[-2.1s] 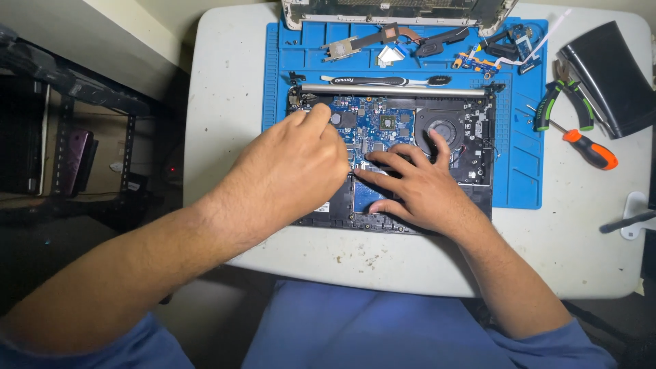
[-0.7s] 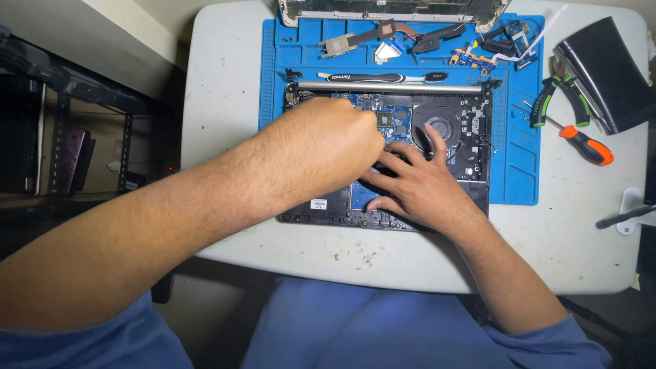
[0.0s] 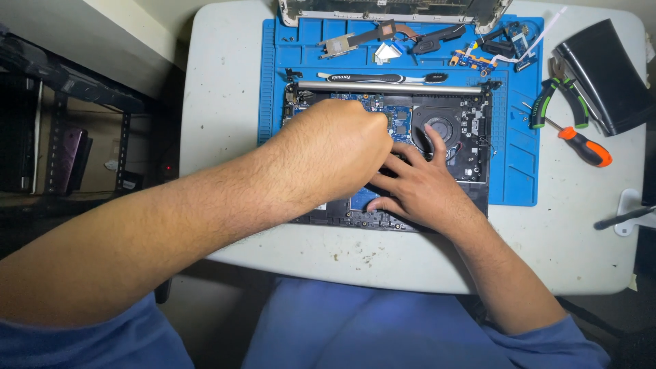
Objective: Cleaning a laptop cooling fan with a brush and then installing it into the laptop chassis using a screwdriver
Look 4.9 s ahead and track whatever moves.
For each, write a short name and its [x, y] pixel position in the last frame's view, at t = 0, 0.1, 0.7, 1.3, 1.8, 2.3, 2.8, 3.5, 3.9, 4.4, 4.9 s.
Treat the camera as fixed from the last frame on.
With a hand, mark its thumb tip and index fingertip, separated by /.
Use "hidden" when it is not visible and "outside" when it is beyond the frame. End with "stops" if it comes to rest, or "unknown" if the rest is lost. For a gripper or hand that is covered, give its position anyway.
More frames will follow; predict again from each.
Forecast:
thin black-handled screwdriver: hidden hidden [314, 124] [382, 171] [389, 172] [390, 173] [386, 173] [392, 170] [389, 172] stops
small black brush: [423, 141] [424, 141] [417, 155] hidden hidden hidden hidden hidden hidden hidden hidden
left hand: [348, 151]/[341, 167] [351, 151]/[346, 167] [327, 127]/[313, 135] [364, 176]/[359, 189] [373, 177]/[367, 184] [380, 181]/[370, 179] [378, 183]/[368, 177] [380, 181]/[372, 182] [377, 181]/[371, 182] [373, 182]/[363, 182] [372, 178]/[369, 185]
right hand: [365, 207]/[363, 173] [366, 207]/[366, 174] [399, 173]/[406, 146] [409, 169]/[419, 163] [415, 167]/[411, 169] [417, 165]/[409, 167] [415, 165]/[418, 168] [416, 152]/[423, 163] [415, 153]/[419, 162] [415, 148]/[414, 157] [443, 156]/[439, 163]

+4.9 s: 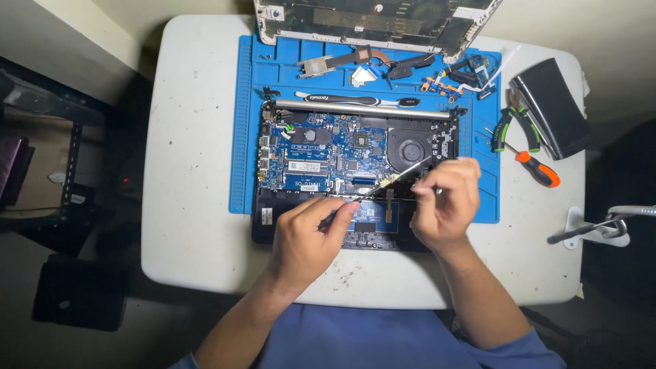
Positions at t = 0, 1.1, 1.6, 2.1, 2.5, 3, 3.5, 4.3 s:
thin black-handled screwdriver: [367, 195] [362, 201] [358, 203] [348, 196] [208, 168] [232, 155] hidden hidden
left hand: [355, 203]/[351, 209] [340, 211]/[334, 213] [332, 213]/[330, 208] [334, 206]/[332, 198] [195, 176]/[196, 174] [178, 139]/[195, 169] [187, 137]/[202, 170] [227, 135]/[241, 153]
right hand: [423, 182]/[418, 188] [433, 163]/[433, 168] [425, 167]/[422, 174] [422, 168]/[417, 160] [380, 180]/[388, 153] [365, 209]/[361, 168] stops

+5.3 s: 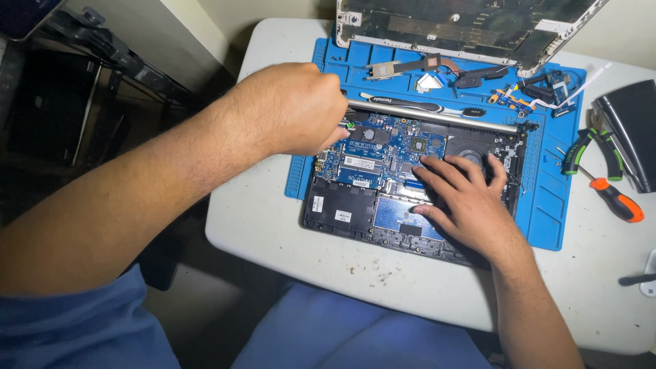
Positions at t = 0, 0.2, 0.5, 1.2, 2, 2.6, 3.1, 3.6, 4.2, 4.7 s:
thin black-handled screwdriver: hidden hidden hidden hidden hidden [390, 183] [402, 189] [403, 193] [403, 198] [398, 191]
small black brush: hidden hidden hidden hidden hidden [434, 183] [441, 183] [447, 183] [439, 187] [450, 179]
left hand: [327, 119]/[307, 125] [317, 127]/[324, 133] [330, 119]/[315, 118] [300, 110]/[282, 129] [316, 122]/[301, 122] [378, 187]/[369, 181] [382, 191]/[371, 199] [392, 196]/[374, 196] [394, 199]/[379, 201] [383, 191]/[372, 197]
right hand: [415, 212]/[415, 170] [414, 211]/[415, 170] [415, 210]/[418, 174] [419, 208]/[415, 172] [417, 209]/[418, 174] [440, 192]/[442, 180] [449, 190]/[451, 187] [436, 186]/[439, 188] [435, 189]/[433, 189] [463, 183]/[458, 190]

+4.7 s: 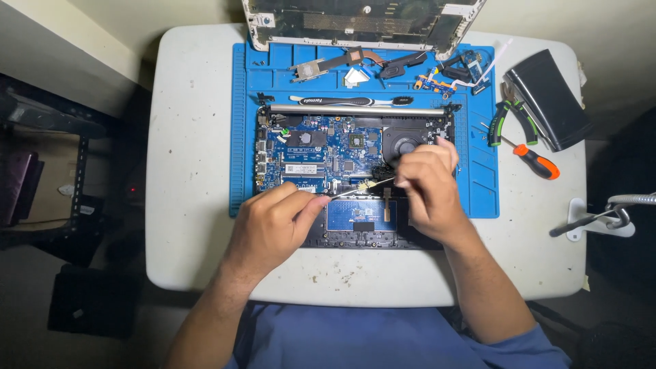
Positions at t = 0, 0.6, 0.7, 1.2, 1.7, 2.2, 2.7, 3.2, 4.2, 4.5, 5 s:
thin black-handled screwdriver: [339, 196] [353, 201] [353, 202] [351, 201] [349, 200] [343, 190] [342, 191] [344, 195] [342, 198] [344, 197] [339, 199]
left hand: [323, 200]/[315, 207] [319, 211]/[315, 215] [319, 212]/[316, 214] [318, 211]/[314, 213] [321, 215]/[308, 213] [320, 209]/[305, 202] [323, 207]/[307, 200] [315, 209]/[311, 205] [324, 211]/[316, 205] stops
right hand: [400, 177]/[398, 184] [426, 170]/[428, 175] [425, 173]/[428, 175] [421, 169]/[424, 175] [418, 167]/[415, 172] [407, 162]/[405, 161] [406, 166]/[405, 162] [406, 167]/[406, 165] [409, 164]/[410, 160] [411, 164]/[410, 148] [407, 165]/[404, 161]

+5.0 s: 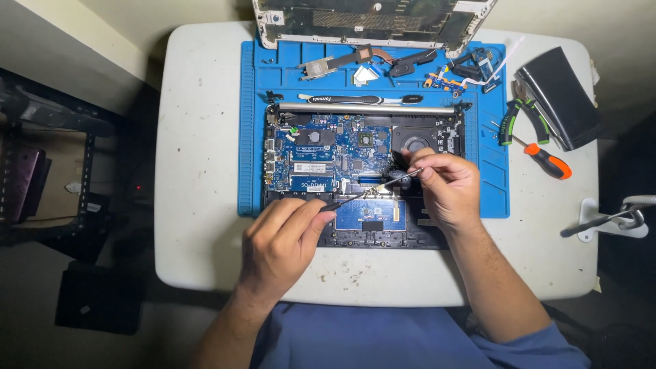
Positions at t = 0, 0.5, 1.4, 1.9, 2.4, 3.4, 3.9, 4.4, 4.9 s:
thin black-handled screwdriver: [351, 199] [353, 198] [331, 204] [339, 200] [342, 200] [341, 207] [295, 195] [204, 130] [240, 125]
small black brush: [401, 170] [401, 172] hidden hidden hidden hidden [406, 170] [400, 174] [422, 157]
left hand: [332, 213]/[326, 207] [335, 213]/[327, 204] [313, 217]/[303, 212] [321, 213]/[311, 210] [329, 212]/[319, 208] [322, 213]/[315, 216] [285, 206]/[272, 199] [182, 116]/[206, 122] [184, 98]/[204, 129]
right hand: [419, 165]/[416, 161] [418, 168]/[415, 166] [394, 183]/[399, 171] [396, 178]/[403, 168] [399, 175]/[408, 165] [410, 183]/[405, 175] [409, 165]/[408, 157] [389, 180]/[391, 166] [373, 197]/[362, 180]

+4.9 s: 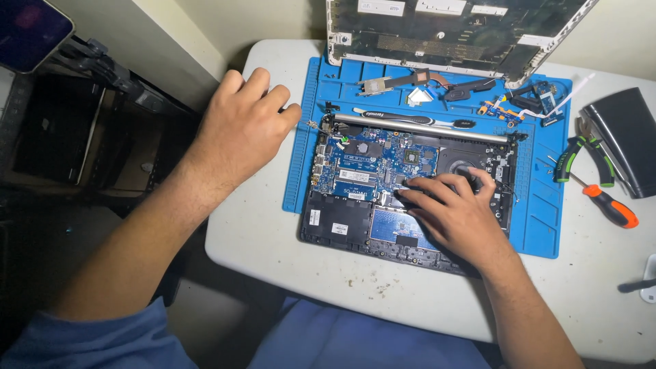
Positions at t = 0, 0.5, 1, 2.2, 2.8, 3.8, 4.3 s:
left hand: [261, 98]/[272, 125] [269, 96]/[275, 124] [279, 93]/[285, 112] [326, 107]/[296, 103] [296, 83]/[306, 105] [313, 106]/[292, 98] [309, 85]/[298, 99]

